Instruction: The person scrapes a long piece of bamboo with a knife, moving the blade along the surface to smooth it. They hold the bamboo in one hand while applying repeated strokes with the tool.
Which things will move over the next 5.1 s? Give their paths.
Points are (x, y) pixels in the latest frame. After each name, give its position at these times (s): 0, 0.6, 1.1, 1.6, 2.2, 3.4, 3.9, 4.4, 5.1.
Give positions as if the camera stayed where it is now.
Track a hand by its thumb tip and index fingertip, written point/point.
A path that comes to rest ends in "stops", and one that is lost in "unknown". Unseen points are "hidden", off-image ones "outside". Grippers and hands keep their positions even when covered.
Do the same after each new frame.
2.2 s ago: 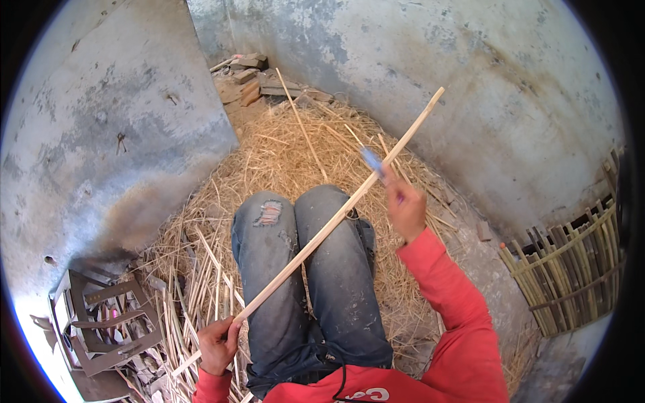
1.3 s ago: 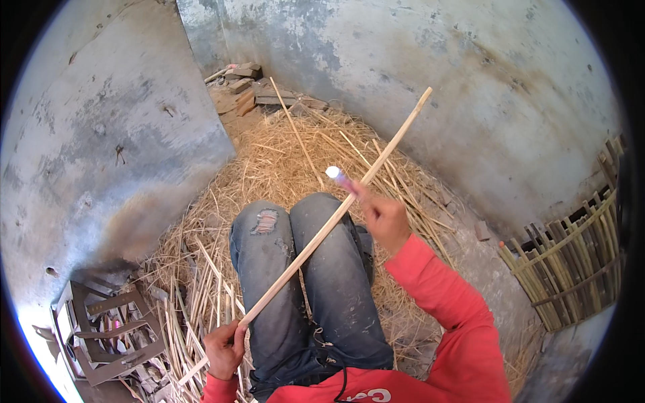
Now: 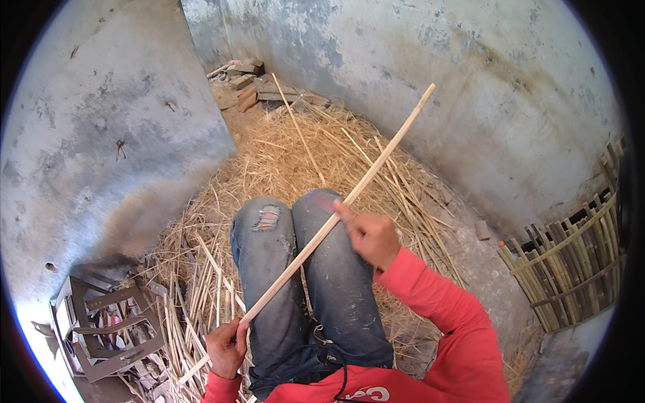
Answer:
long bamboo strip: (321, 235) (325, 227) (323, 224) (315, 225) (321, 223) (326, 221) stops
knife with pink handle: (341, 213) (357, 180) (349, 184) (330, 198) (346, 176) (377, 172) (398, 150) (385, 161) (369, 170)
left hand: (244, 325)/(239, 323) (246, 323)/(249, 327) (242, 323)/(254, 338) (238, 321)/(252, 340) (240, 321)/(253, 338) (242, 326)/(254, 338) (240, 329)/(253, 341) (239, 330)/(252, 344) unknown
right hand: (347, 219)/(341, 210) (369, 192)/(366, 176) (358, 195)/(352, 178) (340, 205)/(332, 188) (352, 189)/(347, 171) (381, 177)/(378, 160) (399, 156)/(398, 140) (389, 161)/(389, 167) (374, 172)/(379, 187)

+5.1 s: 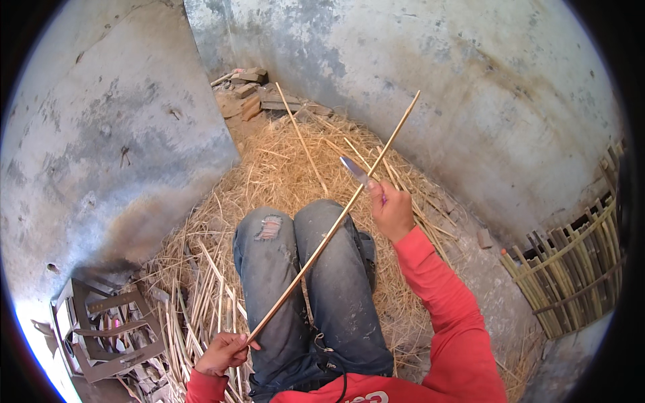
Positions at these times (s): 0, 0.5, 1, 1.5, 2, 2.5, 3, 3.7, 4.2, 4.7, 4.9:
knife with pink handle: (367, 181) (387, 162) (376, 169) (378, 167) (350, 205) (337, 233) (331, 251) (332, 260) (368, 205) (345, 242) (328, 273)
right hand: (372, 184)/(377, 198) (390, 164)/(395, 176) (378, 169)/(386, 178) (381, 166)/(389, 177) (357, 204)/(368, 214) (342, 234)/(356, 242) (337, 254)/(351, 260) (338, 261)/(353, 265) (372, 212)/(381, 224) (351, 240)/(365, 248) (344, 259)/(359, 264)

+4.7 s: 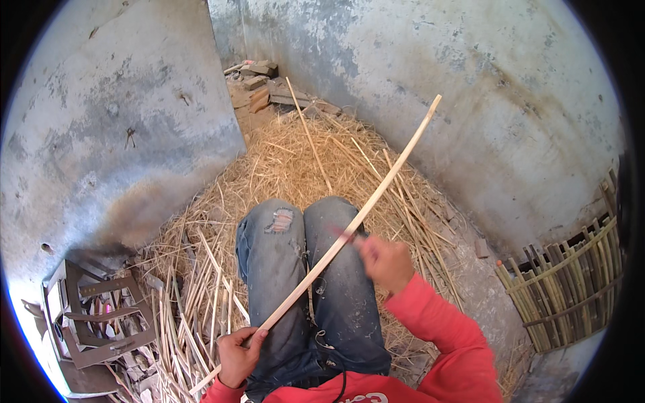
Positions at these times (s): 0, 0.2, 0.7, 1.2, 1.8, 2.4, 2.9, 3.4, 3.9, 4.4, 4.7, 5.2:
knife with pink handle: (356, 240) (337, 270) (368, 225) (353, 249) (340, 266) (337, 278) (382, 186) (386, 182) (351, 216) (344, 251) (333, 286) (380, 177)
left hand: (264, 331)/(258, 332) (266, 331)/(263, 333) (276, 331)/(278, 338) (281, 332)/(287, 337) (283, 330)/(299, 338) stops
right hand: (362, 239)/(375, 248) (354, 257)/(368, 263) (374, 224)/(387, 235) (357, 250)/(369, 258) (348, 264)/(362, 270) (343, 278)/(359, 282) (381, 192)/(389, 204) (386, 186)/(397, 203) (353, 218)/(365, 228) (347, 257)/(365, 264) (339, 288)/(359, 292) (384, 180)/(393, 195)

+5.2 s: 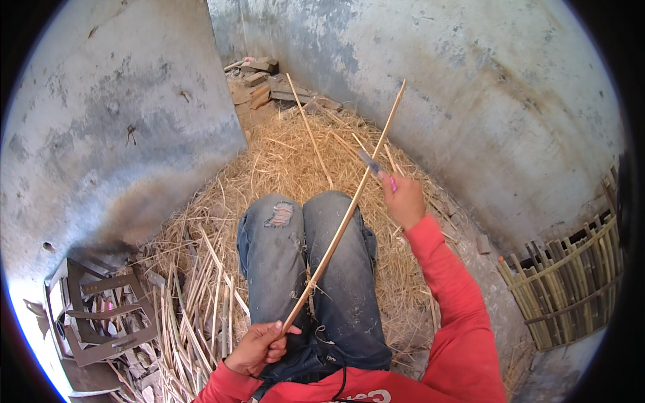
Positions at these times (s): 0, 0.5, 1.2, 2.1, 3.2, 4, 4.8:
long bamboo strip: (343, 226) (347, 225) (350, 226) (344, 228) (339, 231) (335, 235) (319, 249)
knife with pink handle: (379, 171) (367, 194) (353, 233) (358, 242) (360, 202) (345, 226) (364, 213)
left hand: (280, 322)/(297, 333) (277, 325)/(294, 335) (279, 324)/(296, 336) (255, 339)/(269, 349) (251, 341)/(261, 348) (240, 338)/(252, 348) (204, 350)/(213, 359)
right hand: (383, 174)/(392, 189) (372, 194)/(383, 208) (352, 234)/(361, 242) (354, 244)/(368, 251) (354, 211)/(373, 224) (356, 223)/(353, 214) (370, 213)/(378, 219)

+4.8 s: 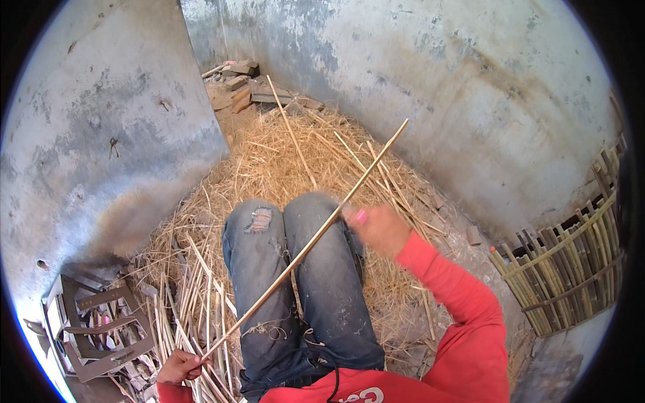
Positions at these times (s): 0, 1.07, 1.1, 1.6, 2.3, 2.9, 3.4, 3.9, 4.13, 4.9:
long bamboo strip: (306, 250) (311, 253) (312, 252) (314, 247) (315, 248) (321, 247) (323, 246) (328, 243) stops
knife with pink handle: (348, 212) (333, 236) (322, 252) (398, 165) (415, 143) (380, 179) (366, 192) (365, 193) (404, 143) (419, 131)
left hand: (198, 357)/(208, 365) (198, 359)/(203, 363) (200, 359)/(206, 363) (208, 356)/(214, 363) (203, 360)/(210, 365) (214, 357)/(222, 360) (224, 356)/(229, 359) (247, 352)/(248, 349) (246, 349)/(244, 344) (244, 347)/(241, 342)
right hand: (354, 212)/(364, 218) (332, 247)/(356, 250) (327, 257)/(352, 259) (388, 163)/(400, 183) (393, 144)/(415, 166) (376, 184)/(383, 194) (372, 194)/(366, 175) (371, 203)/(365, 183) (406, 148)/(404, 132) (420, 134)/(418, 118)

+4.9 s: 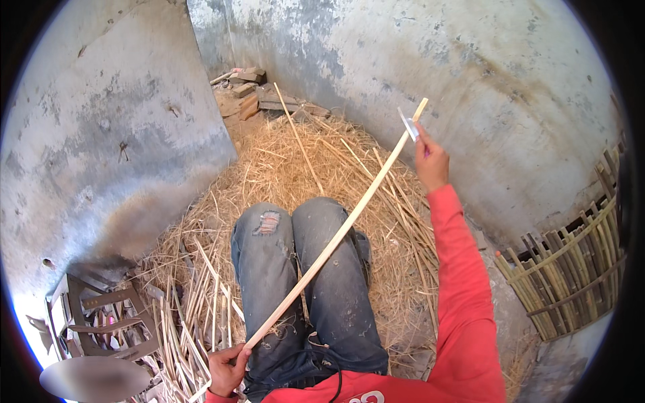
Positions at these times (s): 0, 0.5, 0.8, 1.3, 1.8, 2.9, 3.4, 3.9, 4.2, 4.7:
long bamboo strip: (333, 246) (332, 250) (334, 246) (334, 248) (333, 246) (334, 231) (301, 171) (218, 151) (251, 230) (315, 242)
knife with pink handle: (417, 138) (398, 168) (399, 170) (382, 165) (346, 225) (357, 219) (371, 232) (390, 222) (423, 203) (411, 196)
left hand: (248, 351)/(245, 345) (245, 354)/(244, 350) (246, 354)/(245, 350) (248, 353)/(245, 347) (249, 354)/(249, 350) (268, 344)/(275, 347) (268, 290)/(286, 290) (264, 195)/(250, 163) (214, 228)/(194, 210) (256, 299)/(257, 284)
right hand: (419, 141)/(417, 125) (399, 172)/(397, 156) (399, 177)/(394, 164) (383, 170)/(378, 154) (360, 214)/(351, 200) (354, 242)/(346, 229) (368, 247)/(358, 248) (333, 248)/(366, 246) (392, 226)/(419, 219) (391, 208)/(393, 204)

